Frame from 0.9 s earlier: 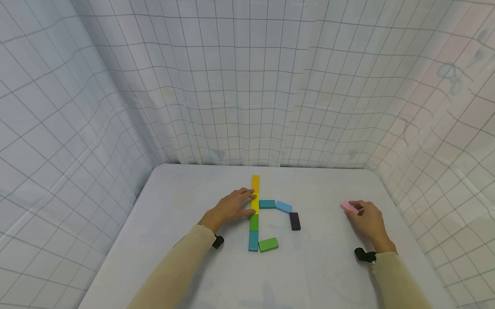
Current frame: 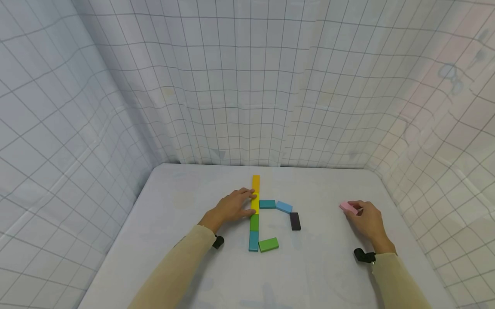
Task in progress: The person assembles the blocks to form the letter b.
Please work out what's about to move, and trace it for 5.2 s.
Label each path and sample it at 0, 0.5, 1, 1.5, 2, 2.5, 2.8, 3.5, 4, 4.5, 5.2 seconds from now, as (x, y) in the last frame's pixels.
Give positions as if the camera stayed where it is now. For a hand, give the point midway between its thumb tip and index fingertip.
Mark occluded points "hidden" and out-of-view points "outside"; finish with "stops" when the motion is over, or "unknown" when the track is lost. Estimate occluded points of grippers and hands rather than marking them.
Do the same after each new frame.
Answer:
pink rectangular block: (349, 208) (347, 208) (342, 207) (335, 207) (329, 207) (323, 208) (320, 210) (317, 214) (312, 220) (304, 227) (296, 234)
right hand: (339, 208) (337, 208) (333, 207) (326, 207) (320, 207) (313, 209) (310, 210) (307, 214) (302, 220) (294, 229) (287, 236)

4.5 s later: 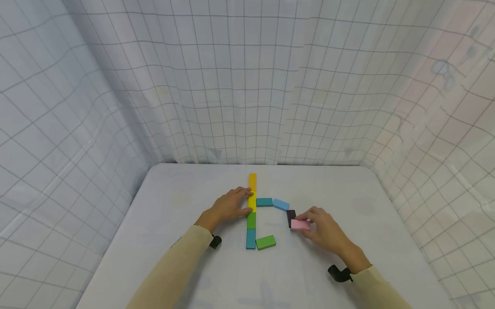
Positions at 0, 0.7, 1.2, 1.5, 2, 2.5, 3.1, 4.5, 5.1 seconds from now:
pink rectangular block: (300, 225) (292, 231) (288, 234) (286, 235) stops
right hand: (291, 226) (283, 233) (279, 237) (277, 237) (275, 236) (275, 236) (274, 237) (271, 233) (281, 222)

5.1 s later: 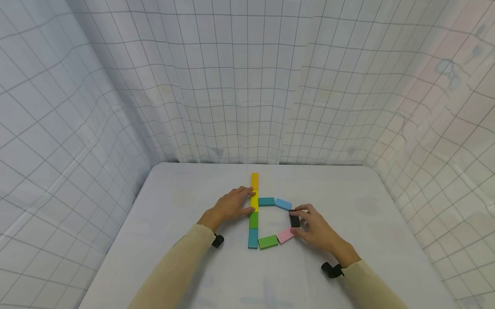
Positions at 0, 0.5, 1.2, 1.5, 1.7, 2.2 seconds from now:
right hand: (283, 221) (282, 222) (270, 229) (254, 246) (250, 252) (250, 250)

